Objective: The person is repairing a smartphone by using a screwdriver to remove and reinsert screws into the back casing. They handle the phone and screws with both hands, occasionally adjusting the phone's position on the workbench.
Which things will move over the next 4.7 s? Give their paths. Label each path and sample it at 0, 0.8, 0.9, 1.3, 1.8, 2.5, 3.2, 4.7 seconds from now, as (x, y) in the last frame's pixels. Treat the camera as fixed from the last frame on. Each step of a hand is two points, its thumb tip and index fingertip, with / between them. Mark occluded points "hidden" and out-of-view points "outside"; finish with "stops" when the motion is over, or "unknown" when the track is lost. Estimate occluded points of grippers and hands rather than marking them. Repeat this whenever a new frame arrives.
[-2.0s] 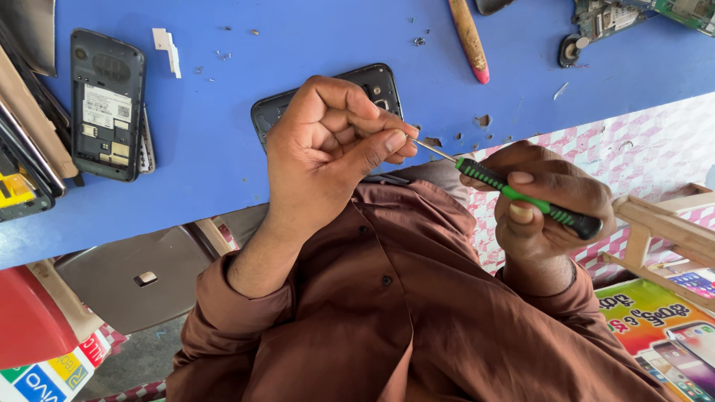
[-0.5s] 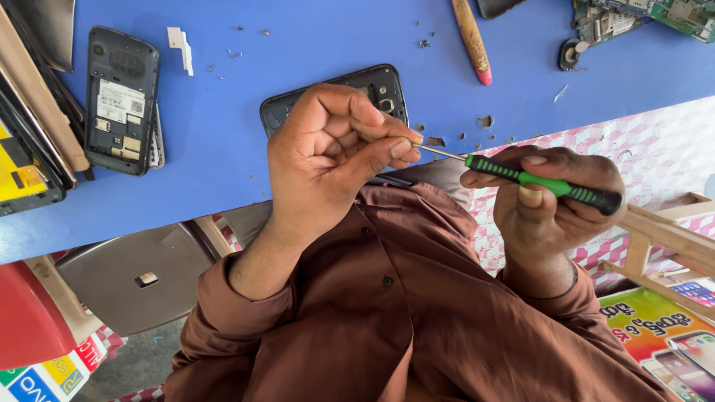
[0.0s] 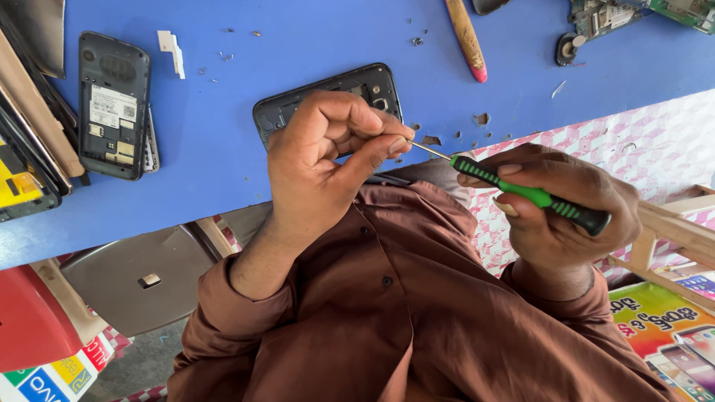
green and black screwdriver: (523, 192) (524, 152) (513, 152) (468, 122) (442, 113) (435, 117) (401, 111) (380, 107)
black smartphone with open back: (327, 112) (327, 112) (327, 112) (323, 117) (318, 114) (312, 113) (306, 119) (293, 117)
left hand: (389, 133)/(367, 118) (403, 134)/(377, 123) (399, 139)/(383, 126) (384, 129)/(386, 99) (376, 127)/(378, 95) (371, 124)/(369, 90) (316, 111)/(303, 86) (341, 164)/(315, 88)
right hand: (504, 195)/(525, 165) (494, 144)/(615, 132) (489, 138)/(591, 132) (450, 124)/(523, 80) (433, 114)/(475, 62) (423, 123)/(470, 86) (390, 121)/(421, 66) (377, 111)/(392, 75)

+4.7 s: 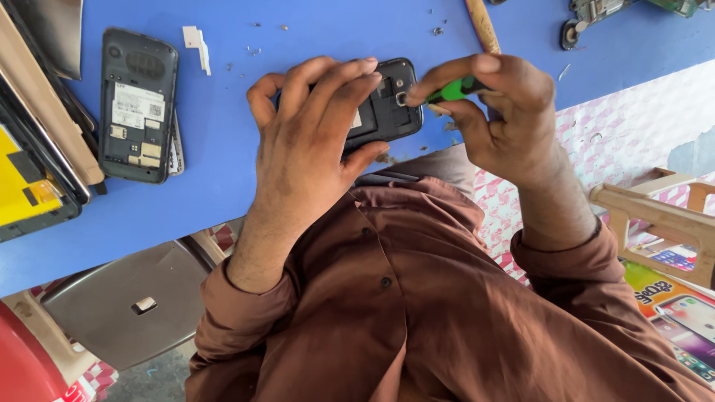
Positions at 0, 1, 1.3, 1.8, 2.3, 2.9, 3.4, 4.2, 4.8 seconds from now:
green and black screwdriver: (451, 92) (451, 107) (452, 110) (447, 111) (491, 92) outside outside outside outside
black smartphone with open back: (349, 111) (352, 115) (352, 116) (354, 115) (354, 117) (365, 109) (375, 103) stops
left hand: (387, 155)/(372, 82) (389, 154)/(374, 85) (391, 156)/(375, 85) (388, 159)/(375, 85) (388, 159)/(376, 86) (392, 152)/(377, 73) (421, 77)/(428, 60) (425, 42)/(428, 47) (437, 70)/(430, 67)
right hand: (434, 100)/(485, 56) (443, 97)/(473, 72) (448, 97)/(484, 77) (442, 99)/(476, 71) (455, 96)/(569, 62) (506, 3)/outside (497, 7)/outside outside (549, 8)/outside

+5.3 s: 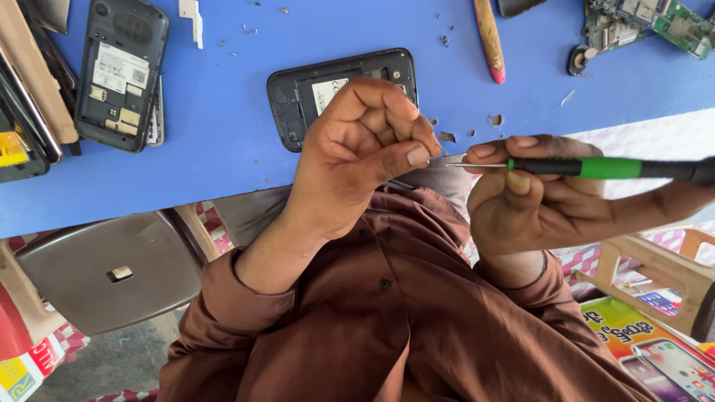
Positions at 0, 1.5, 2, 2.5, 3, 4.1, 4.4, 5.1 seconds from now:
green and black screwdriver: (598, 168) (567, 226) (574, 230) (588, 232) (587, 228) (563, 219) (574, 199) (585, 175)
left hand: (418, 152)/(405, 128) (428, 149)/(432, 133) (433, 158)/(434, 143) (434, 160)/(439, 147) (433, 160)/(438, 146) (430, 156)/(433, 145) (428, 149)/(418, 117) (417, 149)/(385, 123)
right hand: (534, 166)/(548, 142) (514, 184)/(480, 175) (525, 190)/(495, 184) (532, 196)/(591, 185) (533, 185)/(595, 176) (538, 172)/(510, 139) (501, 175)/(601, 183) (500, 169)/(513, 175)

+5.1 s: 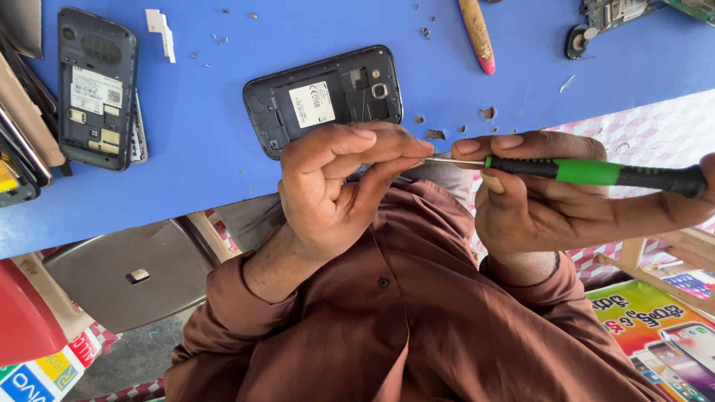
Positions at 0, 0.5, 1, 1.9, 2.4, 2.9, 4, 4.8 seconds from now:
green and black screwdriver: (581, 172) (553, 194) (519, 166) (464, 120) (461, 118) (453, 130) (428, 119) (447, 110)
black smartphone with open back: (322, 102) (322, 102) (322, 102) (318, 109) (315, 107) (312, 108) (301, 111) (301, 129)
left hand: (400, 153)/(359, 132) (399, 150)/(361, 132) (388, 139)/(393, 102) (369, 134)/(379, 89) (369, 132)/(379, 89) (367, 131)/(376, 85) (336, 129)/(334, 80) (296, 136)/(267, 81)
right hand: (490, 169)/(505, 174) (491, 160)/(514, 146) (457, 132)/(564, 149) (426, 120)/(520, 103) (425, 118)/(519, 100) (420, 118)/(506, 119) (395, 138)/(465, 96) (409, 119)/(485, 81)

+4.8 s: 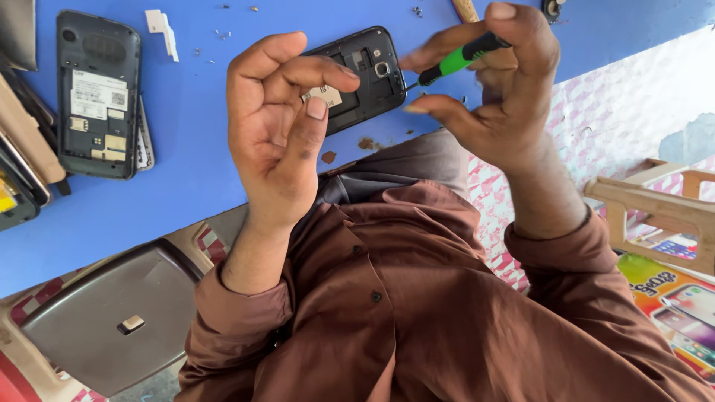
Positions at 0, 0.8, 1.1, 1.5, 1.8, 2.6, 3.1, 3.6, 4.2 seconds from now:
green and black screwdriver: (454, 63) (443, 74) (434, 85) (434, 70) (448, 71) (433, 88) (445, 74) (434, 62) (437, 78)
black smartphone with open back: (331, 87) (333, 92) (333, 94) (331, 96) (327, 96) (324, 100) (325, 92) (320, 82) (320, 79)
left hand: (323, 100)/(294, 50) (319, 101)/(283, 47) (322, 101)/(287, 49) (320, 97)/(295, 54) (328, 102)/(302, 57) (332, 107)/(316, 70) (332, 107)/(322, 74) stops
right hand: (414, 87)/(490, 18) (407, 91)/(478, 36) (415, 81)/(464, 47) (414, 81)/(457, 25) (419, 74)/(467, 33) (402, 98)/(445, 53) (431, 71)/(479, 38) (411, 78)/(464, 21) (438, 68)/(461, 40)

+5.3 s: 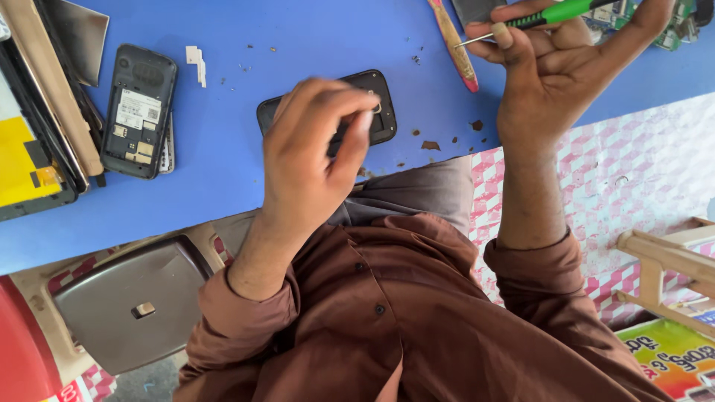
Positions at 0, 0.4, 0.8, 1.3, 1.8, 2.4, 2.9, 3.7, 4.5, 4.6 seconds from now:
left hand: (365, 111)/(364, 101) (403, 46)/(399, 42) (404, 62)/(407, 61) (401, 63)/(402, 65) (390, 63)/(395, 61) (400, 70)/(392, 55) (392, 60)/(394, 53) (402, 63)/(398, 72) (410, 62)/(403, 59) (399, 66)/(390, 64)
right hand: (508, 25)/outside (511, 15)/outside (503, 13)/outside (499, 11)/outside (499, 16)/outside (504, 20)/outside (503, 18)/outside (506, 19)/outside (505, 22)/outside (505, 27)/outside

